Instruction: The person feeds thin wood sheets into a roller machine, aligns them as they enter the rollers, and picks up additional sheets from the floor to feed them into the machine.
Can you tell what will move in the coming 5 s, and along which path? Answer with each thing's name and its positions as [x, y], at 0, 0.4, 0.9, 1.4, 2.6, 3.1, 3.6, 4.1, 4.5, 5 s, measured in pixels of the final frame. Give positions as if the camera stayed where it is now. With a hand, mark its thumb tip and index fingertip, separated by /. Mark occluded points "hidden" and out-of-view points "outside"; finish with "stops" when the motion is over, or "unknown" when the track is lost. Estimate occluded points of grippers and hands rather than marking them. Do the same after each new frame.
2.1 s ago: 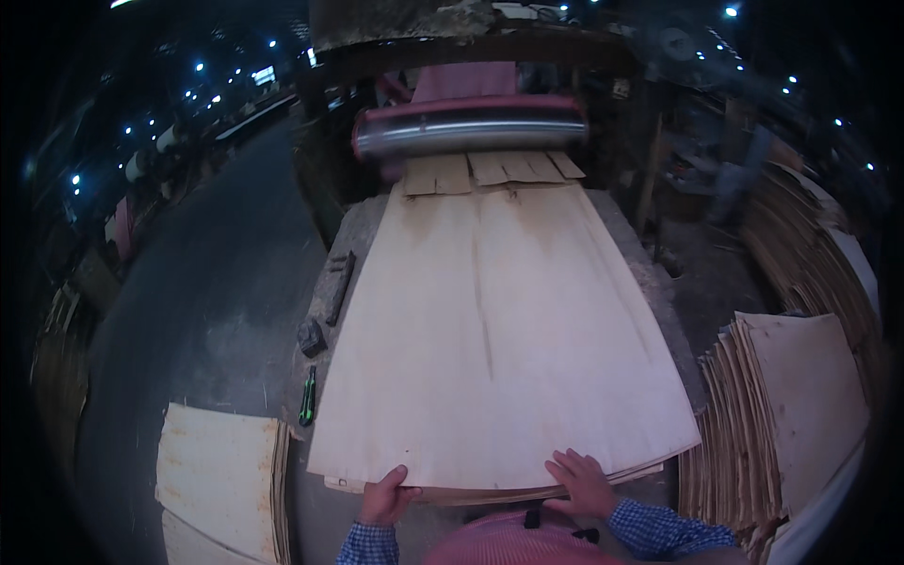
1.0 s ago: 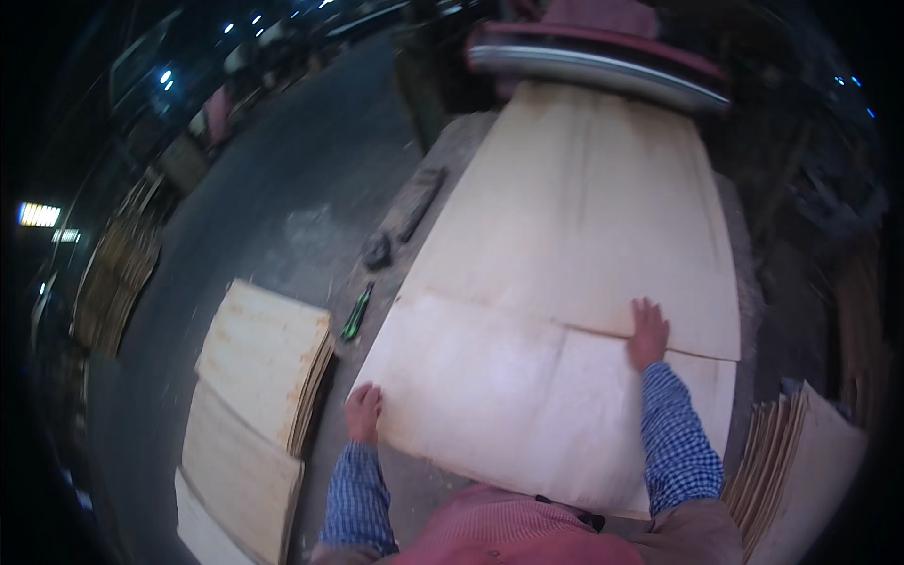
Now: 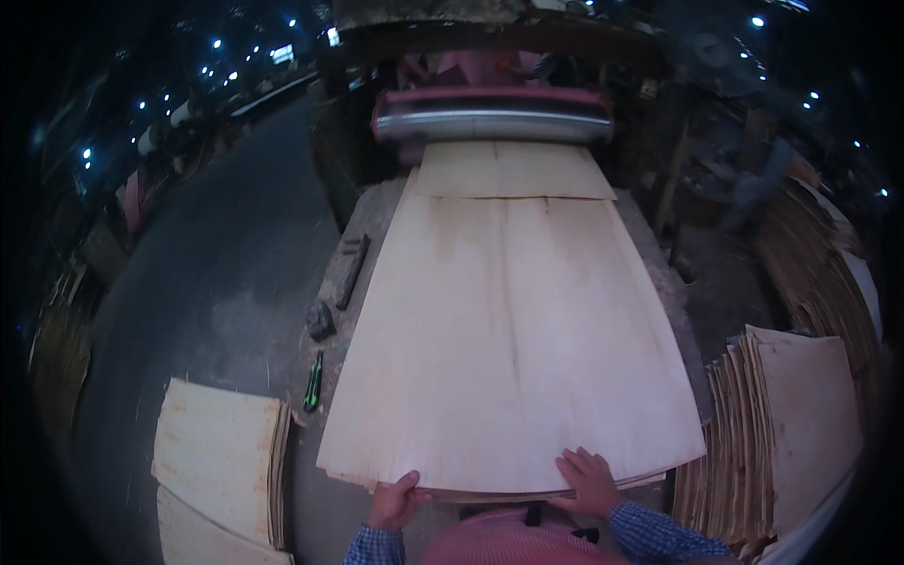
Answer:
pale veneer sheet with two dark knots: [508, 325] [522, 312] [527, 260] [516, 238] [524, 238] stops
left hand: [412, 475]/[412, 460] [397, 497]/[409, 497] [383, 449]/[390, 448] [376, 470]/[376, 467] stops
right hand: [559, 498]/[565, 459] [599, 503]/[596, 468] [583, 415]/[575, 384] [569, 379]/[562, 351] stops

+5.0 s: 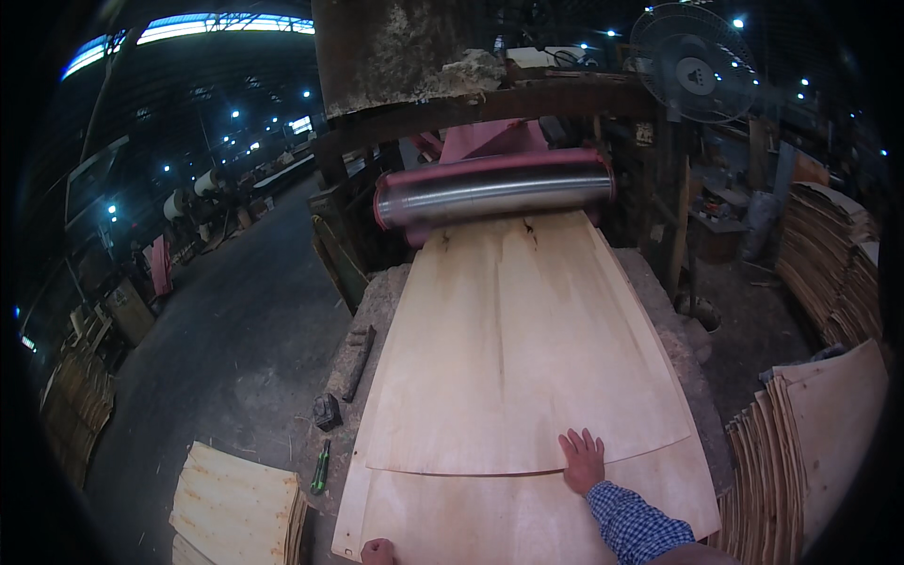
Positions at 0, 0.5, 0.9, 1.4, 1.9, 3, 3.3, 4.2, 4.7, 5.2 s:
pale veneer sheet with two dark knots: [514, 335] [513, 334] [517, 333] [504, 299] [490, 281] hidden hidden hidden hidden hidden
pale veneer sheet with two brown streaks: [494, 520] [494, 520] [494, 520] [494, 520] [490, 449] [499, 420] [513, 391] stops
left hand: [384, 542]/[389, 543] [385, 542]/[387, 543] [384, 544]/[387, 545] [382, 550]/[386, 552] [371, 514]/[364, 515] [341, 539]/[347, 531] [361, 522]/[358, 522] [378, 526]/[367, 524] stops
right hand: [570, 465]/[564, 439] [570, 465]/[564, 438] [572, 465]/[565, 439] [559, 393]/[556, 370] [575, 517]/[580, 493] outside/[595, 553] [579, 561]/[576, 529] stops

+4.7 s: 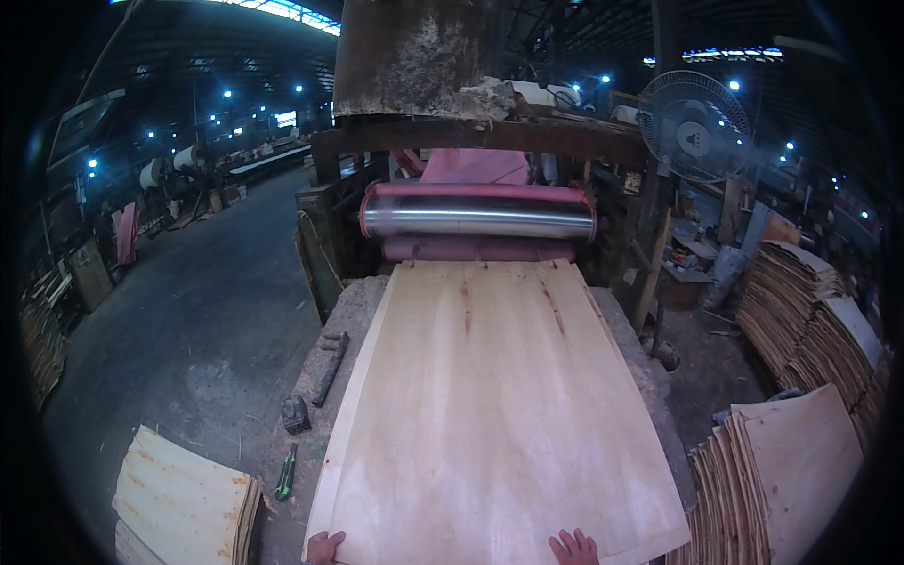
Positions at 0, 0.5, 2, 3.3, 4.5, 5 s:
pale veneer sheet with two brown streaks: [494, 403] [494, 403] [492, 356] hidden hidden hidden
pale veneer sheet with reddish marks: hidden hidden [483, 528] [491, 416] [365, 453] [365, 453]
left hand: [344, 535]/[330, 534] [344, 534]/[330, 533] [320, 520]/[317, 518] outside/[369, 561] outside outside
right hand: outside/[556, 538] outside/[555, 539] [544, 485]/[540, 455] [566, 543]/[579, 516] [535, 528]/[531, 503] [398, 556]/[394, 528]

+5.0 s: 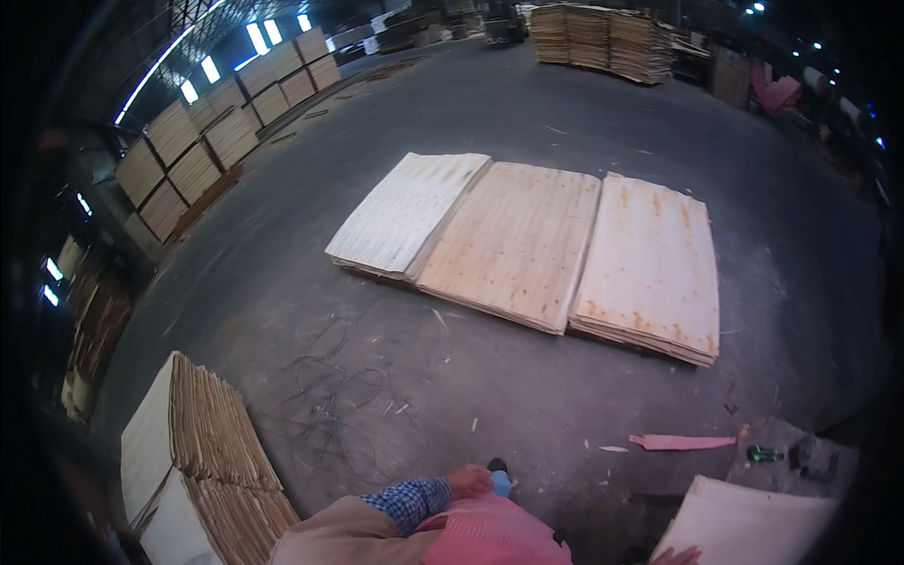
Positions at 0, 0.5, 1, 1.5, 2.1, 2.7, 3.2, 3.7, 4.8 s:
bundle of knotty tan veneer sheets: [511, 243] [511, 243] [511, 243] [522, 266] [522, 268] [529, 273] [521, 258] [545, 245] [513, 296]
left hand: [488, 483]/[489, 482] [404, 400]/[408, 403] [430, 364]/[432, 369] [491, 313]/[492, 330] [495, 309]/[500, 325] [489, 304]/[498, 315] [497, 310]/[503, 319] [520, 348]/[529, 355] [444, 332]/[438, 341]
right hand: [670, 540]/[695, 539] [632, 432]/[649, 421] [569, 334]/[573, 340] [554, 331]/[567, 337] [561, 310]/[565, 318] [569, 297]/[568, 308] [545, 271]/[547, 274] [577, 288]/[577, 291] [619, 345]/[619, 357]

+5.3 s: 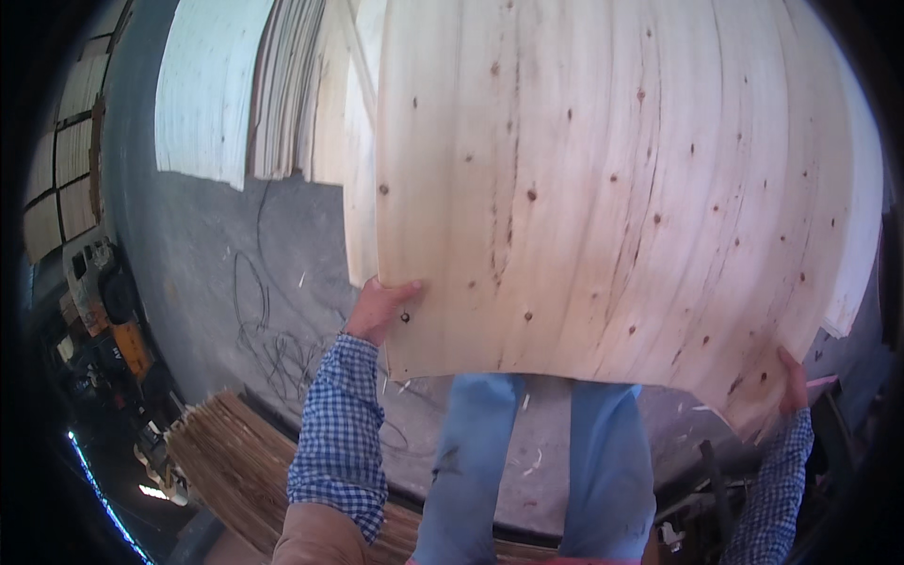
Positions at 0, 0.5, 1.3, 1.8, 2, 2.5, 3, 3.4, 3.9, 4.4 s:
bundle of knotty tan veneer sheets: [607, 191] [632, 177] [703, 178] [700, 355] [710, 466] outside outside outside hidden hidden
left hand: [417, 282]/[418, 272] [489, 355]/[480, 335] [412, 350]/[409, 324] outside/[252, 525] outside/[235, 535] outside outside outside unknown
right hand: [783, 350]/[776, 343] [804, 374]/[783, 360] [769, 409]/[770, 390] outside/[752, 554] outside outside outside outside outside outside

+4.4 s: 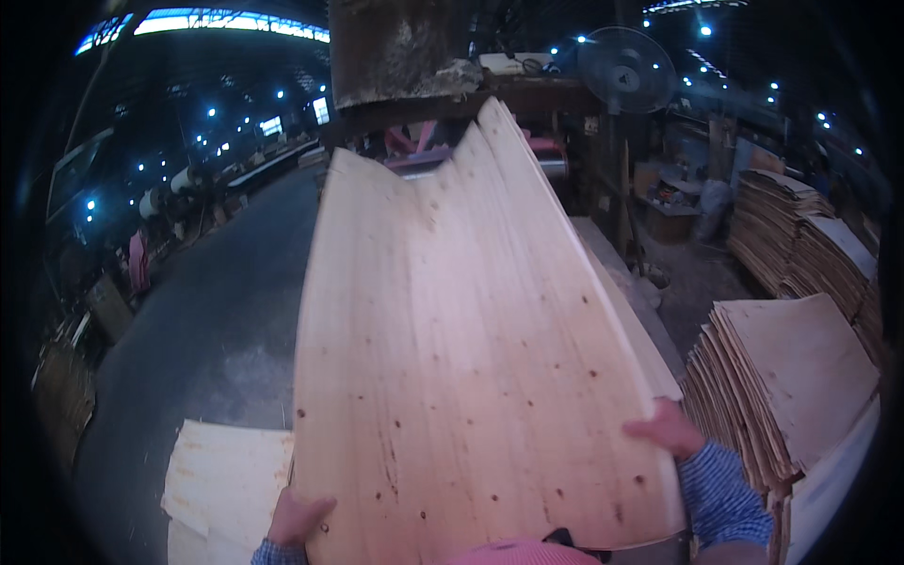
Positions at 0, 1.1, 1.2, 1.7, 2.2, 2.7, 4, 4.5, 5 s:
bundle of knotty tan veneer sheets: [466, 346] [435, 405] [301, 495] stops
bundle of grey-stained split veneer sheets: [212, 545] [212, 545] [212, 545] [212, 545] outside outside [572, 339] [571, 352] [575, 302]
left hand: [332, 500]/[330, 488] [444, 481]/[456, 477] [442, 511]/[457, 505] outside outside outside outside/[479, 558] [505, 531]/[520, 521] [543, 415]/[542, 412]
right hand: [628, 426]/[625, 403] [639, 342]/[643, 321] [558, 363]/[553, 346] outside outside outside [677, 360]/[665, 358] [688, 376]/[683, 371] [678, 334]/[681, 323]

